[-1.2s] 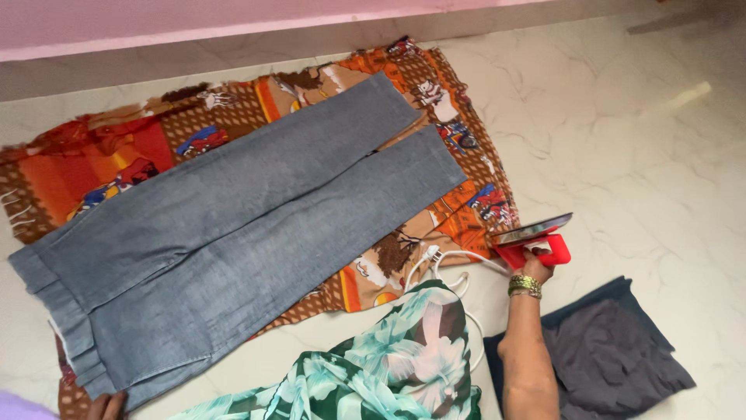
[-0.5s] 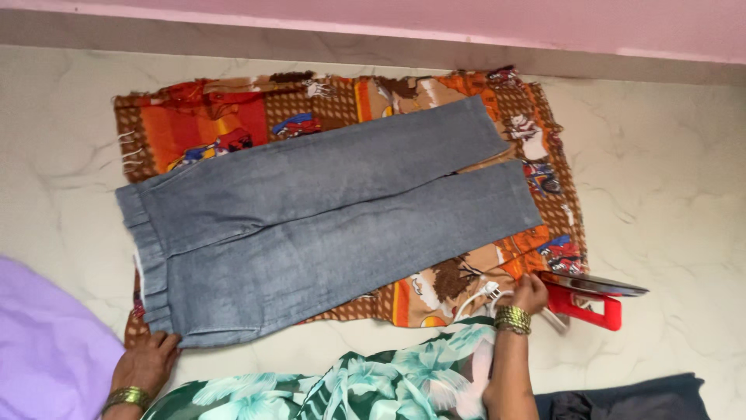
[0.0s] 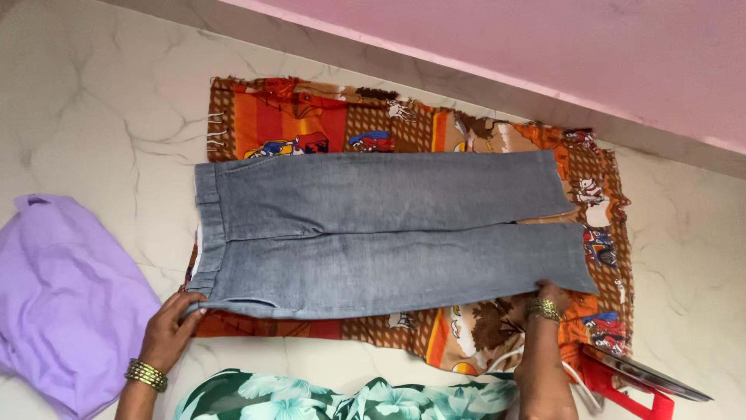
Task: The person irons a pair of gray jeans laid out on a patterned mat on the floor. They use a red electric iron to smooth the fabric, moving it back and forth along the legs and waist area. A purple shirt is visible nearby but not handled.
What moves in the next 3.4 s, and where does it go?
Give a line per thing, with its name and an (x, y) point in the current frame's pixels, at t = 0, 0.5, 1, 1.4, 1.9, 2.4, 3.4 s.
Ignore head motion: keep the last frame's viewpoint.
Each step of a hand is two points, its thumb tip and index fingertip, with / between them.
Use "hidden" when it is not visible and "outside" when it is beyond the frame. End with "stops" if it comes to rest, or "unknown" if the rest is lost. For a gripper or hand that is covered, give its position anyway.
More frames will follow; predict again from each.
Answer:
gray jeans: (379, 237) (363, 173) (371, 176) (375, 188) (353, 193) (326, 241) (263, 244)
left hand: (202, 310)/(202, 295) (195, 147)/(173, 127) (223, 193)/(195, 189) (242, 193)/(226, 191) (134, 195)/(139, 185) (163, 301)/(143, 315) (165, 293)/(169, 304)
right hand: (543, 275)/(547, 278) (526, 131)/(538, 126) (432, 270)/(444, 263) (429, 277)/(443, 270) (435, 288)/(443, 276) (483, 232)/(478, 229) (287, 287)/(281, 273)

